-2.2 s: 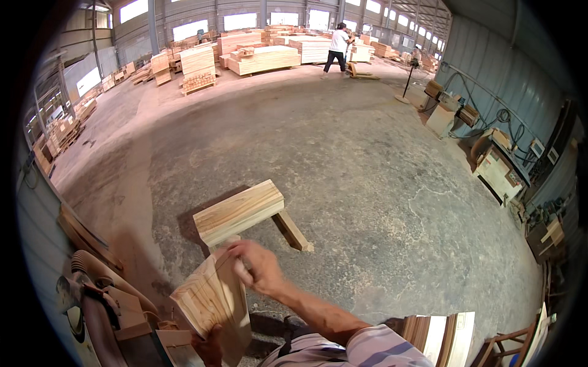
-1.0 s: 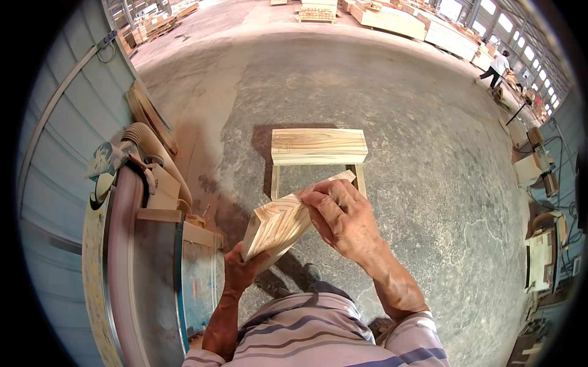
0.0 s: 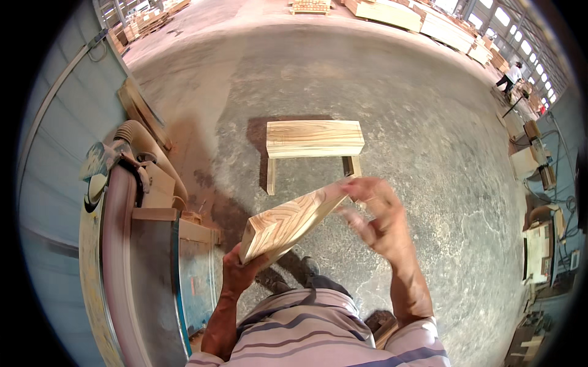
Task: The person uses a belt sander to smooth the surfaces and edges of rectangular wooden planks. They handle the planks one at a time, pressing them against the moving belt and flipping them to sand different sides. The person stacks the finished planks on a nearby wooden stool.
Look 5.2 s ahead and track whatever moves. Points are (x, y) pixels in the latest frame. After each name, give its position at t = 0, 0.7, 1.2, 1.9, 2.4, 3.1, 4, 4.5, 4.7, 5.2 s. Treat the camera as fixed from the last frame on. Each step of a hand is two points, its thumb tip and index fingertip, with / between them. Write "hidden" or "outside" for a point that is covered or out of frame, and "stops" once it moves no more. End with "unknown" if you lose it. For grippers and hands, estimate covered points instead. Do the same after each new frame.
carved wooden plank: (290, 223) (286, 246) (291, 245) (232, 186) (247, 205) (269, 241) (246, 249) (262, 250) (258, 249) (229, 261)
left hand: (265, 258)/(257, 247) (265, 259)/(264, 249) (264, 259)/(254, 262) (212, 228)/(201, 205) (164, 226)/(176, 214) (190, 262)/(201, 246) (191, 267)/(203, 255) (196, 268)/(206, 262) (193, 272)/(205, 265) (205, 273)/(211, 268)
right hand: (347, 209)/(347, 188) (328, 227)/(327, 218) (333, 230)/(337, 224) (375, 206)/(378, 202) (374, 212)/(363, 211) (377, 213)/(371, 218) (330, 225)/(327, 223) (319, 226)/(311, 229) (311, 225)/(305, 226) (331, 224)/(323, 227)

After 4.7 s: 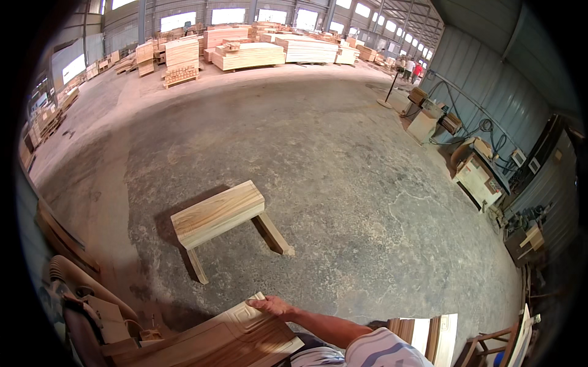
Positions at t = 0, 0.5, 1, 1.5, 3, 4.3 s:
carved wooden plank: (221, 342) (203, 362) (190, 361) (184, 364) (185, 365) (157, 319)
left hand: outside outside outside outside outside (100, 363)/(101, 347)
right hand: (252, 303)/(248, 304) (267, 296)/(263, 300) (256, 299)/(252, 304) (247, 303)/(244, 307) (246, 306)/(245, 309) (261, 278)/(252, 286)

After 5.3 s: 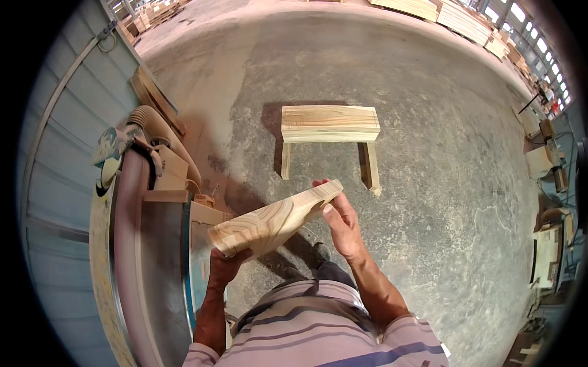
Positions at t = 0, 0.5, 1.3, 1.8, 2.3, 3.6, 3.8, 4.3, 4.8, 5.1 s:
carved wooden plank: (274, 225) (295, 229) (286, 231) (280, 227) (274, 225) (256, 232) (245, 241) (231, 240) (223, 237) (222, 235)
left hand: (251, 251)/(245, 238) (267, 254)/(261, 247) (262, 257)/(256, 247) (254, 257)/(248, 243) (264, 252)/(251, 233) (192, 256)/(200, 243) (195, 262)/(203, 253) (216, 251)/(220, 251) (207, 248)/(213, 249) (208, 249)/(212, 250)
right hand: (328, 206)/(324, 182) (358, 193)/(343, 192) (327, 224)/(330, 202) (326, 215)/(321, 201) (314, 201)/(312, 178) (358, 212)/(357, 200) (360, 197)/(353, 201) (337, 208)/(330, 211) (325, 208)/(318, 213) (321, 210)/(316, 213)

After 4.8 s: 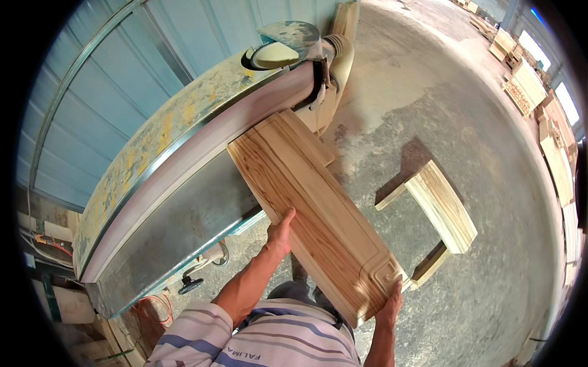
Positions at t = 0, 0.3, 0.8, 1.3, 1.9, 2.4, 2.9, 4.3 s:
carved wooden plank: (314, 217) (314, 213) (319, 213) (378, 209) (405, 187) (447, 284) (423, 320) (331, 237)
left hand: (293, 210)/(291, 211) (290, 209)/(288, 208) (283, 200)/(290, 199) (303, 174)/(315, 154) (354, 123)/(350, 117) (420, 245)/(413, 236) (421, 305)/(422, 279) (280, 235)/(274, 239)
right hand: (403, 282)/(391, 276) (399, 281)/(389, 274) (385, 275)/(377, 274) (428, 290)/(418, 281) (415, 306)/(412, 299) unknown

